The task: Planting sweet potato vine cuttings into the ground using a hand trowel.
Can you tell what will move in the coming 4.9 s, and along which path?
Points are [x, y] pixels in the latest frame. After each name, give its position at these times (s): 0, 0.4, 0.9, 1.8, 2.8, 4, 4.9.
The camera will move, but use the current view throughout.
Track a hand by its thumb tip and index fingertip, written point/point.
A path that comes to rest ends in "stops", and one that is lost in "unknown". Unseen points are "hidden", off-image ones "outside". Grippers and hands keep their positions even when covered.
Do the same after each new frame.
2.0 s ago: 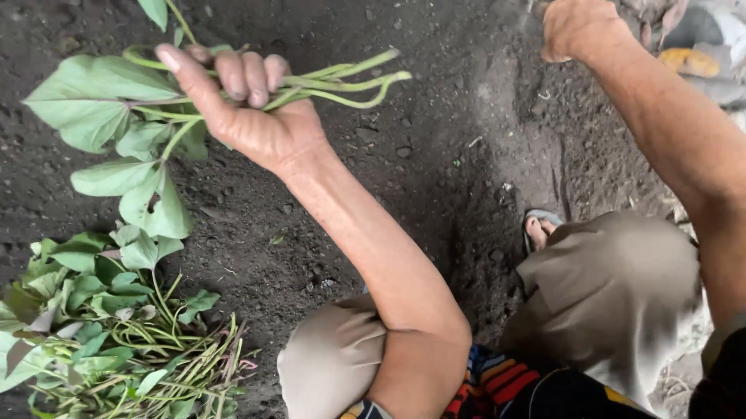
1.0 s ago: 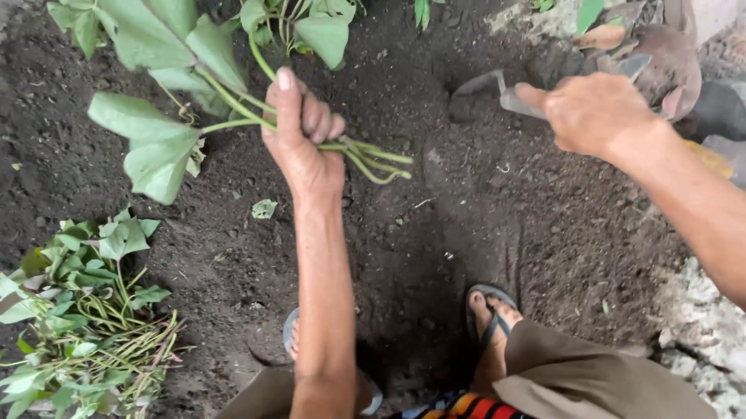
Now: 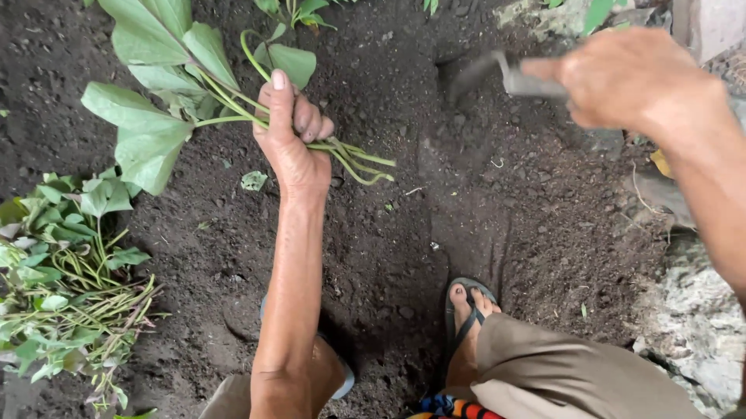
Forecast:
metal hand trowel: [508, 74] [479, 87] [463, 63] [495, 101] [461, 215] [449, 212] [449, 212]
bunch of broad-leaved, green-stemmed vine cuttings: [233, 105] [226, 107] [224, 111] [270, 85] [356, 35] outside [439, 30]
left hand: [281, 82]/[285, 116] [283, 75]/[292, 104] [278, 87]/[284, 115] [311, 70]/[314, 94] [373, 39]/[366, 55] [451, 33]/[453, 32] [443, 74]/[430, 74]
right hand: [585, 98]/[543, 83] [535, 107]/[497, 91] [512, 90]/[502, 69] [560, 122]/[510, 107] [506, 257]/[484, 212] [445, 106]/[447, 98] [445, 178]/[502, 131]

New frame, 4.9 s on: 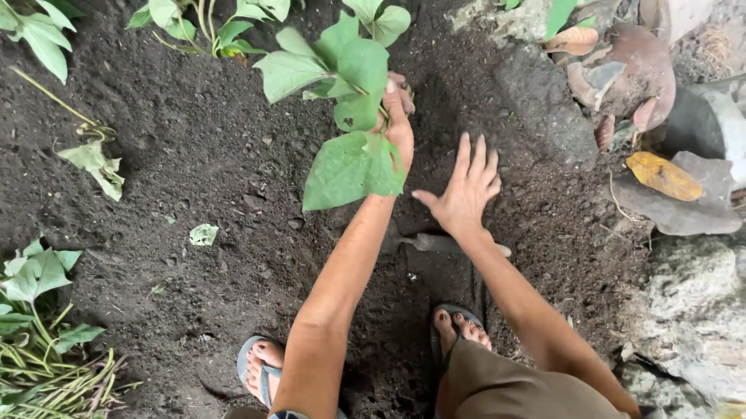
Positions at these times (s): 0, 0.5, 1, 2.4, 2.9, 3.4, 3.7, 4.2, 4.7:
bunch of broad-leaved, green-stemmed vine cuttings: [356, 99] [347, 93] [352, 97] [394, 80] [375, 92] stops
left hand: [391, 87]/[378, 85] [378, 82]/[390, 96] [382, 94]/[372, 93] [407, 125]/[388, 90] [399, 127]/[383, 96] [411, 141]/[393, 101] [387, 124]/[384, 92] [404, 113]/[387, 71] [403, 124]/[389, 83]
right hand: [410, 194]/[465, 138] [429, 87]/[419, 54] [407, 77]/[400, 65] [407, 101]/[411, 89] [388, 112]/[389, 80] [404, 132]/[407, 90] [418, 90]/[404, 72] [410, 80]/[396, 57] [420, 101]/[400, 77]

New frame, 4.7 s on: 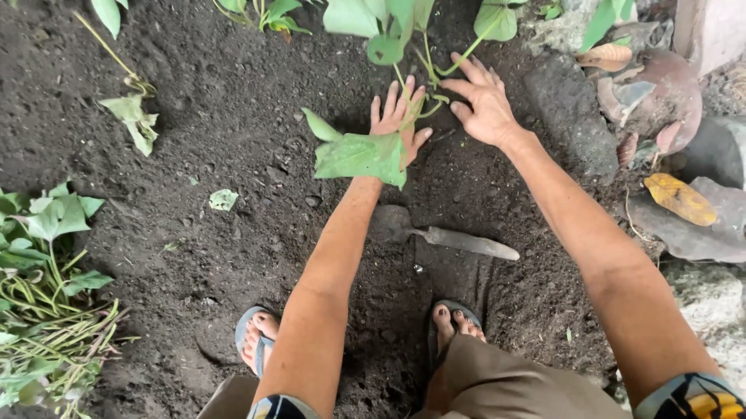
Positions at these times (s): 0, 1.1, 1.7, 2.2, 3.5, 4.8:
metal hand trowel: [429, 234] [429, 234] [429, 234] [426, 239] [366, 244] [343, 206]
bunch of broad-leaved, green-stemmed vine cuttings: [414, 84] [414, 84] [414, 84] [414, 84] [450, 79] [448, 105]
left hand: [433, 129]/[426, 87] [433, 134]/[420, 97] [408, 126]/[389, 99] [384, 189]/[365, 151] [477, 140]/[428, 88] [483, 177]/[489, 116]
right hand: [454, 108]/[438, 83] [453, 118]/[440, 108] [429, 158]/[444, 123] [439, 263]/[437, 224] [413, 269]/[410, 250] [384, 249]/[368, 207]

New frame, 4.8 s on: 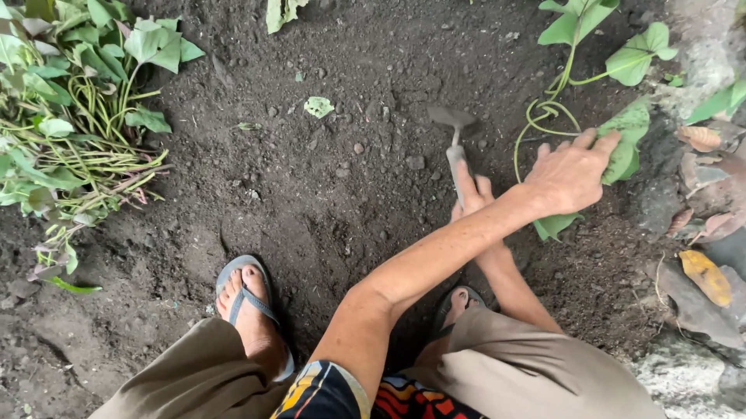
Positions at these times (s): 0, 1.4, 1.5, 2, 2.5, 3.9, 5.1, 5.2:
metal hand trowel: [456, 151] [460, 100] [460, 117] [481, 101] [482, 168] [498, 189] [270, 232] [270, 232]
bunch of broad-leaved, green-stemmed vine cuttings: [577, 111] [544, 110] stops
left hand: [586, 180]/[618, 130] [411, 159]/[423, 146] [419, 163]/[424, 139] [495, 142]/[491, 104] [498, 178]/[489, 148] [493, 203]/[503, 179] [203, 213]/[209, 203] [167, 213]/[174, 204]
right hand: [457, 211]/[464, 167] [471, 154]/[471, 109] [477, 177]/[473, 131] [483, 158]/[486, 120] [504, 197]/[484, 161] [501, 220]/[503, 180] [317, 234]/[320, 222] [269, 220]/[277, 213]

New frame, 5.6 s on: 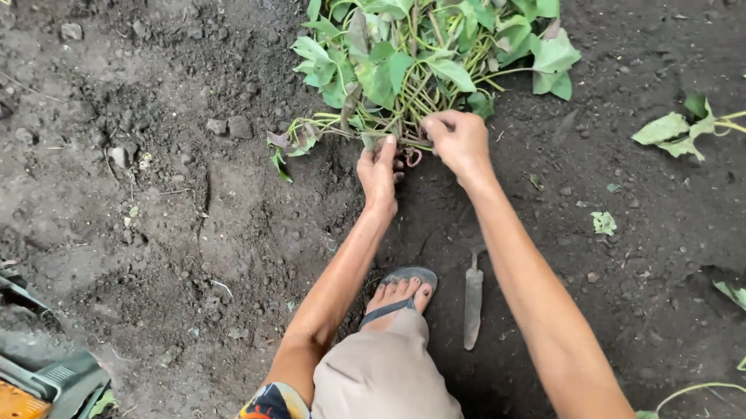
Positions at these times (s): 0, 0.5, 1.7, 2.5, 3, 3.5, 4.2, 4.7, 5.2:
bunch of leafy, brown-stemmed vine cuttings: hidden [468, 81] [437, 103] [438, 97] [439, 82] [433, 99] [378, 114] [404, 100] [400, 110]
left hand: [393, 138]/[392, 142] [397, 138]/[398, 136] [393, 111]/[398, 116] [425, 136]/[414, 119] [410, 135]/[407, 114] [418, 130]/[420, 122] [403, 125]/[407, 126] stops
right hand: [429, 123]/[426, 122] [428, 92]/[431, 100] [437, 148]/[443, 132] [432, 144]/[432, 134] [436, 134]/[434, 120] [436, 144]/[430, 143] [440, 141]/[434, 141] [423, 154]/[425, 149] [428, 173]/[429, 164]

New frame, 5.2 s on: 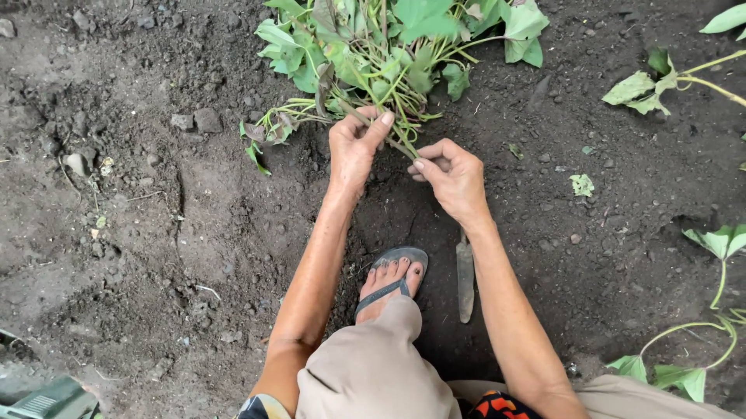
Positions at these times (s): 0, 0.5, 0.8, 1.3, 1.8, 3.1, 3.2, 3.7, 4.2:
bunch of leafy, brown-stemmed vine cuttings: [382, 99] [346, 131] [377, 80] [260, 81] [261, 88] [345, 90] [362, 90] [373, 105] [276, 34]
vine cutting with a purplish leaf: hidden hidden hidden hidden [384, 88] [458, 92] [453, 96] [441, 140] [479, 103]
left hand: [390, 117]/[388, 117] [371, 109]/[376, 106] [390, 118]/[397, 100] [304, 99]/[325, 106] [304, 101]/[318, 110] [387, 118]/[407, 134] [399, 122]/[416, 136] [416, 141]/[421, 142] [304, 40]/[334, 44]
right hand: [417, 162]/[417, 152] [386, 162]/[393, 150] [387, 151]/[390, 146] [397, 125]/[394, 119] [407, 120]/[415, 119] [460, 150]/[454, 148] [451, 154]/[442, 155] [453, 182]/[436, 172] [455, 158]/[452, 157]

